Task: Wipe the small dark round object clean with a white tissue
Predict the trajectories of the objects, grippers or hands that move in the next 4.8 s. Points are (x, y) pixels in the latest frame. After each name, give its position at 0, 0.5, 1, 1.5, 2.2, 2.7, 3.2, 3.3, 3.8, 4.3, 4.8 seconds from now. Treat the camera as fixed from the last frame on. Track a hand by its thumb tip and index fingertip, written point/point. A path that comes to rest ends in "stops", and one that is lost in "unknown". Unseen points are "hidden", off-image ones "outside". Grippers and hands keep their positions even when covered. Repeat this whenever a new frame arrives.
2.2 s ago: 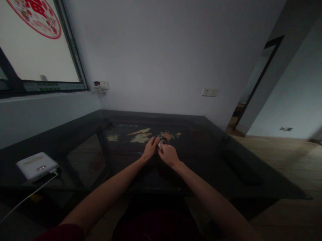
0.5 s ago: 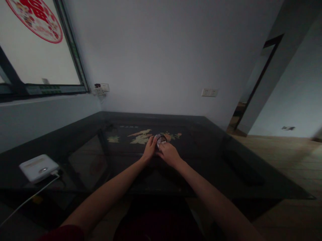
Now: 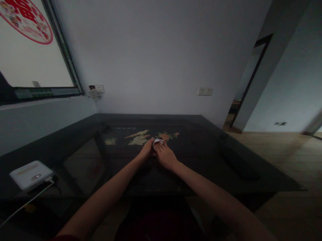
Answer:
white tissue: (158, 141) (161, 141) (161, 140) (161, 140) (160, 139) (159, 144) (170, 140) (169, 142) (167, 146) (164, 153) (164, 153)
left hand: (154, 138)/(157, 141) (156, 138)/(156, 141) (158, 140)/(157, 135) (158, 139)/(157, 135) (157, 139)/(157, 136) (154, 137)/(157, 139) (151, 135)/(156, 136) (154, 136)/(158, 136) (150, 135)/(158, 139) (152, 135)/(158, 138) (160, 140)/(160, 137)
right hand: (157, 153)/(153, 144) (158, 150)/(156, 143) (157, 145)/(157, 140) (163, 140)/(161, 137) (156, 145)/(155, 138) (160, 149)/(156, 149) (172, 140)/(171, 133) (171, 142)/(169, 134) (168, 145)/(167, 136) (165, 141)/(165, 134) (158, 149)/(164, 131)

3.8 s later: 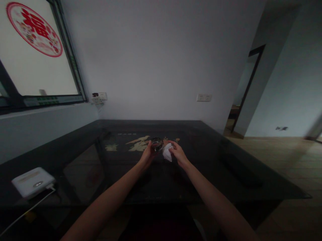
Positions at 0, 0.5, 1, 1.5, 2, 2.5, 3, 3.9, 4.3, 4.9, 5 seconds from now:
small round glass ashtray: (157, 145) (158, 144) (162, 145) (163, 148) (164, 153) (171, 143) (171, 144) (168, 145) (166, 146) (162, 149) (163, 149)
white tissue: (168, 152) (165, 159) (165, 159) (165, 159) (165, 159) (165, 159) (167, 162) (159, 142) (159, 144) (154, 142) (157, 141)
left hand: (151, 141)/(158, 144) (153, 141)/(158, 143) (161, 146)/(161, 143) (163, 156)/(166, 143) (164, 160)/(169, 151) (161, 152)/(158, 145) (165, 160)/(164, 158) (158, 144)/(155, 148) (160, 149)/(160, 141) (154, 141)/(157, 141) (156, 142)/(160, 141)
right hand: (169, 151)/(167, 142) (166, 147)/(165, 140) (159, 155)/(164, 137) (167, 154)/(165, 142) (166, 160)/(162, 145) (169, 149)/(172, 137) (167, 150)/(171, 138) (164, 150)/(167, 138) (163, 150)/(168, 139) (158, 157)/(161, 142) (159, 156)/(162, 142)

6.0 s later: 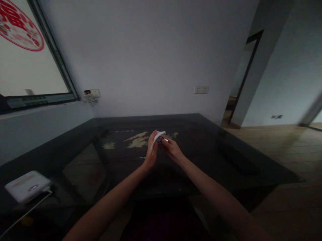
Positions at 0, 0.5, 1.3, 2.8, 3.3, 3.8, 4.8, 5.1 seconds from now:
right hand: (162, 141)/(159, 137) (161, 143)/(158, 137) (160, 145)/(160, 137) (160, 144)/(159, 138) (158, 149)/(158, 140) (159, 144)/(159, 142) stops

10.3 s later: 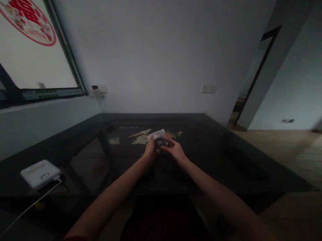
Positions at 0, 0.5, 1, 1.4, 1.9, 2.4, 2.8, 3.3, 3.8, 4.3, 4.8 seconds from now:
small round glass ashtray: (162, 143) (168, 142) (163, 143) (168, 141) (168, 141) (168, 141) (165, 143) (161, 145) (163, 143) (170, 141) (161, 138)
white tissue: (157, 135) (164, 137) (158, 135) (161, 134) (161, 136) (159, 136) (156, 136) (158, 138) (161, 138) (165, 138) (155, 132)
left hand: (153, 136)/(158, 137) (165, 141)/(163, 133) (155, 136)/(161, 137) (162, 139)/(162, 135) (158, 136)/(162, 137) unknown

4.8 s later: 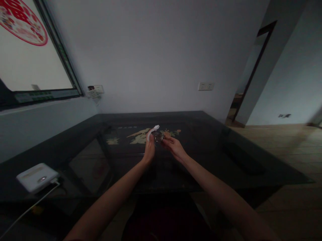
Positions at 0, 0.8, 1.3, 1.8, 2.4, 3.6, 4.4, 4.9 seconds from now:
small round glass ashtray: (159, 137) (160, 137) (165, 139) (160, 141) (165, 140) (165, 142) (165, 140) (162, 142)
white tissue: (153, 131) (153, 132) (160, 134) (155, 134) (159, 135) (160, 139) (158, 133) (156, 137)
left hand: (152, 134)/(154, 130) (154, 134)/(157, 133) (161, 138)/(161, 132) (152, 134)/(158, 134) (158, 137)/(160, 133) (160, 138)/(163, 137) (159, 137)/(160, 135) (154, 136)/(159, 137)
right hand: (163, 140)/(163, 138) (164, 141)/(160, 138) (162, 144)/(162, 136) (163, 143)/(162, 138) (162, 144)/(163, 137) (161, 145)/(163, 139) (163, 142)/(164, 137) (161, 146)/(163, 138)

